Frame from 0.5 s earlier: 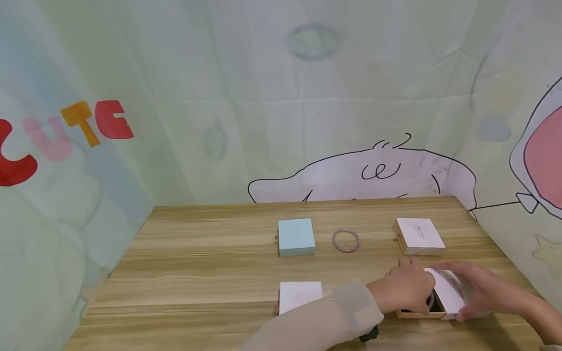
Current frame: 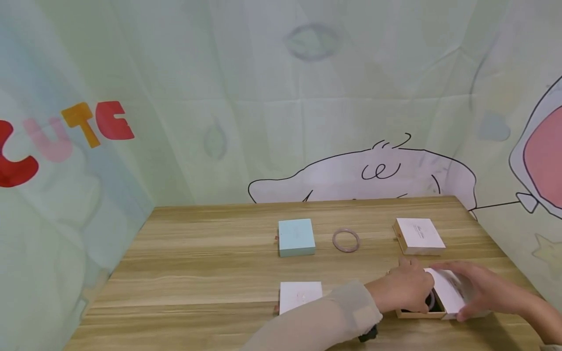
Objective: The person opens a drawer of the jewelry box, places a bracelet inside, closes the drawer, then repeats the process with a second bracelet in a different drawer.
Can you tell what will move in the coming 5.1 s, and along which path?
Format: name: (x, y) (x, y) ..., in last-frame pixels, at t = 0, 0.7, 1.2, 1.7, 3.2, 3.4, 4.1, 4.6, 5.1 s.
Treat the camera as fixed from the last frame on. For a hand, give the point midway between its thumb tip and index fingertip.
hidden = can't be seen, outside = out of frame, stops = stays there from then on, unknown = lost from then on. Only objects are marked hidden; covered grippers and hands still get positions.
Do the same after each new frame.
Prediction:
pale purple bracelet: (429, 298) (426, 299) (420, 297) (417, 295) stops
left hand: (413, 300) (412, 295) (407, 287) (399, 274) (377, 287) stops

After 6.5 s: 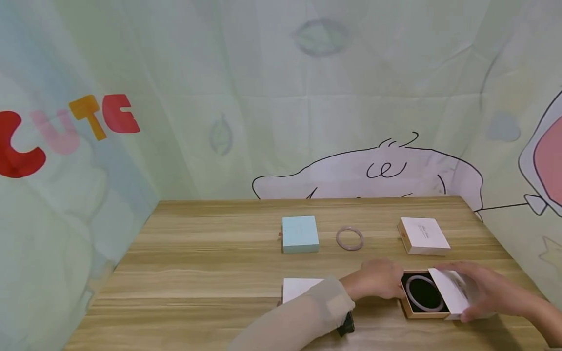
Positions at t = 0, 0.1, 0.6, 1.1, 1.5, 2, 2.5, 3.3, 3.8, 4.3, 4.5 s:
pale purple bracelet: (425, 293) (426, 293) (428, 293) (429, 293) (430, 293) (431, 293) (432, 293) (434, 294) stops
left hand: (384, 288) (384, 288) (388, 290) (390, 290) (392, 291) (396, 292) (399, 293) (401, 291) (403, 292) stops

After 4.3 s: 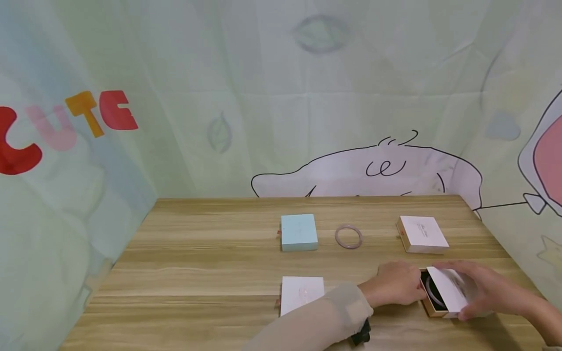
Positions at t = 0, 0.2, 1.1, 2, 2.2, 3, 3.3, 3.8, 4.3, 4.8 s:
left hand: (403, 290) (404, 290) (407, 290) (410, 291) (410, 290) (413, 291) stops

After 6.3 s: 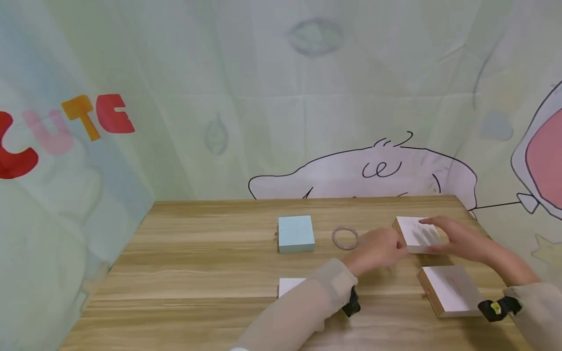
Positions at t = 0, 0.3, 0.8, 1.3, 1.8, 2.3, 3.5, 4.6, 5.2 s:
left hand: (390, 252) (382, 243) (381, 236) (381, 236) (382, 235) (382, 238) (381, 236) stops
right hand: (408, 235) (400, 231) (393, 231) stops

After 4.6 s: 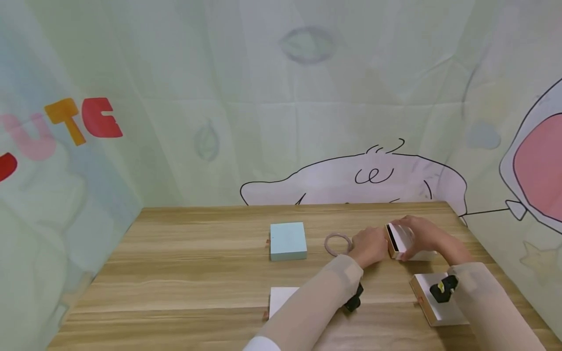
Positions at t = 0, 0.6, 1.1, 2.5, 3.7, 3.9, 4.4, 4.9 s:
left hand: (371, 242) (369, 242) (368, 242) (363, 242) (359, 242) stops

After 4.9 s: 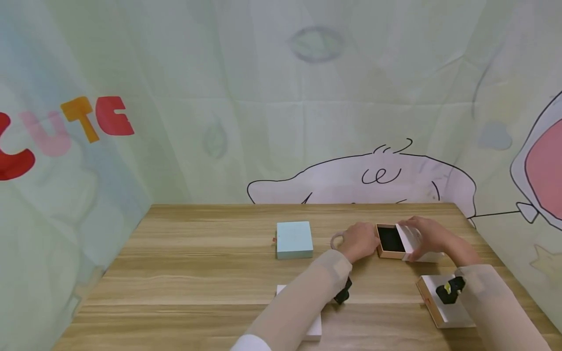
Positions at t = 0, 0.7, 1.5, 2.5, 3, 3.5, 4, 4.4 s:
left hand: (361, 242) (360, 241) (358, 242) (356, 241) (356, 241) (356, 242) (354, 242) (350, 243)

